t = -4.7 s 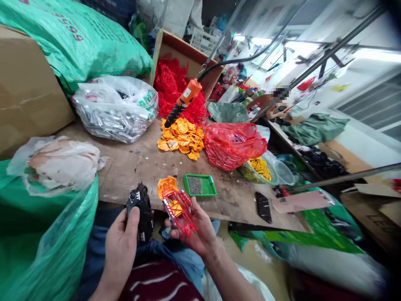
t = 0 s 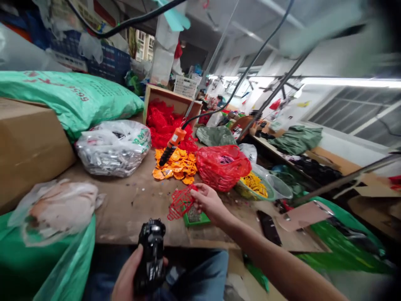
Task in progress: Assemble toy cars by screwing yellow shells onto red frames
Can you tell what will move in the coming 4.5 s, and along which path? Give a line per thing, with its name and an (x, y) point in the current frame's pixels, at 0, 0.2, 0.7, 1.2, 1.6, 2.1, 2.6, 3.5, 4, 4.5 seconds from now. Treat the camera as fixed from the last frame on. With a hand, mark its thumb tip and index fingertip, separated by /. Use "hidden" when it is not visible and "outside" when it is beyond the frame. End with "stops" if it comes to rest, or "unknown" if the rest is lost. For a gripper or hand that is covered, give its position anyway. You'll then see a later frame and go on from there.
black toy car chassis: hidden (140, 266) (131, 269) (129, 256) (137, 255) (136, 266) (135, 268) (137, 267) (125, 286) hidden
red lattice car frame: (181, 202) (157, 206) (145, 199) (148, 232) (143, 243) (142, 255) (143, 256) (145, 257) (135, 277) (153, 269)
right hand: (191, 189)/(193, 188) (166, 197)/(168, 199) (156, 206)/(146, 194) (144, 240)/(147, 215) (141, 254)/(142, 227) (141, 273)/(145, 236) (144, 271)/(147, 233) (144, 274)/(145, 242) outside/(138, 257) (154, 243)/(153, 230)

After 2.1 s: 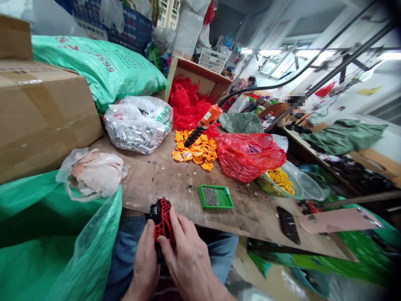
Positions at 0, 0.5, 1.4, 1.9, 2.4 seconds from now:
black toy car chassis: (157, 230) (159, 232) (161, 232) (152, 245) hidden
red lattice car frame: (164, 222) (167, 224) (169, 225) (160, 239) (176, 236)
left hand: (161, 242)/(157, 228) (161, 227)/(161, 226) (156, 230)/(165, 217) (156, 246)/(159, 249) unknown
right hand: (165, 237)/(169, 207) (168, 237)/(172, 205) (169, 239)/(170, 213) (158, 259)/(163, 224) (178, 215)/(175, 203)

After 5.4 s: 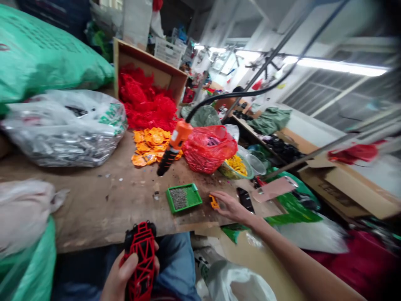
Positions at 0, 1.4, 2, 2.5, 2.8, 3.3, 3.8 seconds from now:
black toy car chassis: (139, 258) (140, 256) (151, 254) (159, 254) (157, 254) (149, 274) (154, 295)
red lattice car frame: (142, 259) (138, 279) (148, 282) (158, 281) (155, 280) (148, 289) outside
yellow car shell: (214, 202) (151, 238) (158, 236) (166, 235) (164, 233) (163, 252) (161, 254)
left hand: (138, 252)/(149, 247) (147, 264)/(143, 264) (146, 266)/(146, 258) (153, 265)/(153, 259) (154, 264)/(154, 256) (162, 278)/(163, 266) (159, 278)/(168, 274)
right hand: (215, 209)/(209, 196) (148, 259)/(152, 228) (155, 255)/(156, 232) (159, 239)/(163, 249) (161, 237)/(162, 249) (167, 256)/(162, 230) (164, 257)/(163, 244)

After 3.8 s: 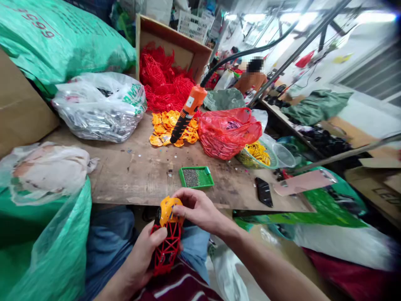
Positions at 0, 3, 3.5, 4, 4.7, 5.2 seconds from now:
black toy car chassis: (163, 238) hidden hidden (158, 237) (178, 231) (184, 224)
red lattice car frame: (168, 245) hidden hidden (164, 242) (179, 235) (186, 227)
yellow car shell: (170, 211) hidden hidden (159, 221) (177, 212) (183, 206)
orange electric screwdriver: (189, 112) (189, 112) (181, 98) (206, 116) (240, 147) (240, 145)

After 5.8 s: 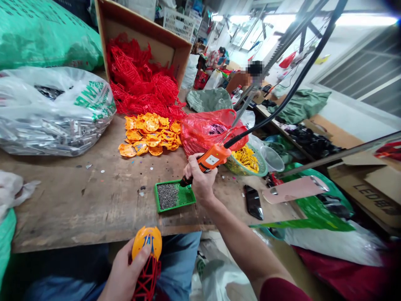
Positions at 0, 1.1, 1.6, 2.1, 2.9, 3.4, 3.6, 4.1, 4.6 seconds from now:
black toy car chassis: (146, 271) (147, 271) (140, 273) (142, 271) (141, 280) (140, 282) stops
red lattice car frame: (147, 277) (148, 278) (142, 279) (144, 278) (142, 288) (142, 290) (141, 290) stops
orange electric screwdriver: (207, 162) (207, 164) (206, 164) (207, 163) (214, 211) (204, 209) (204, 209) (203, 209) hidden
left hand: (151, 243)/(153, 241) (151, 244)/(152, 245) (146, 243)/(147, 253) (145, 243)/(146, 249) (146, 245)/(148, 249) (146, 245)/(146, 251) stops
right hand: (191, 158)/(193, 160) (190, 159)/(192, 161) (189, 160)/(191, 163) (190, 161)/(192, 162) (152, 226)/(155, 231) (145, 223)/(151, 226) (144, 223)/(151, 226) (142, 221)/(147, 223) unknown

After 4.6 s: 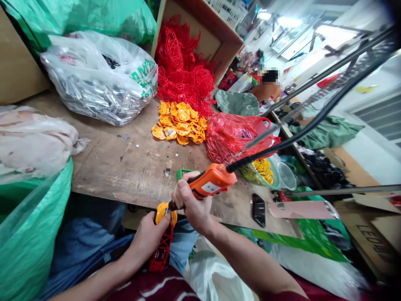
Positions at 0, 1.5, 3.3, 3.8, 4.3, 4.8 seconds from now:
red lattice car frame: (162, 247) (166, 238) (163, 247) (162, 247) (163, 244) (166, 239)
orange electric screwdriver: hidden (239, 159) hidden (227, 215) (255, 170) (247, 164)

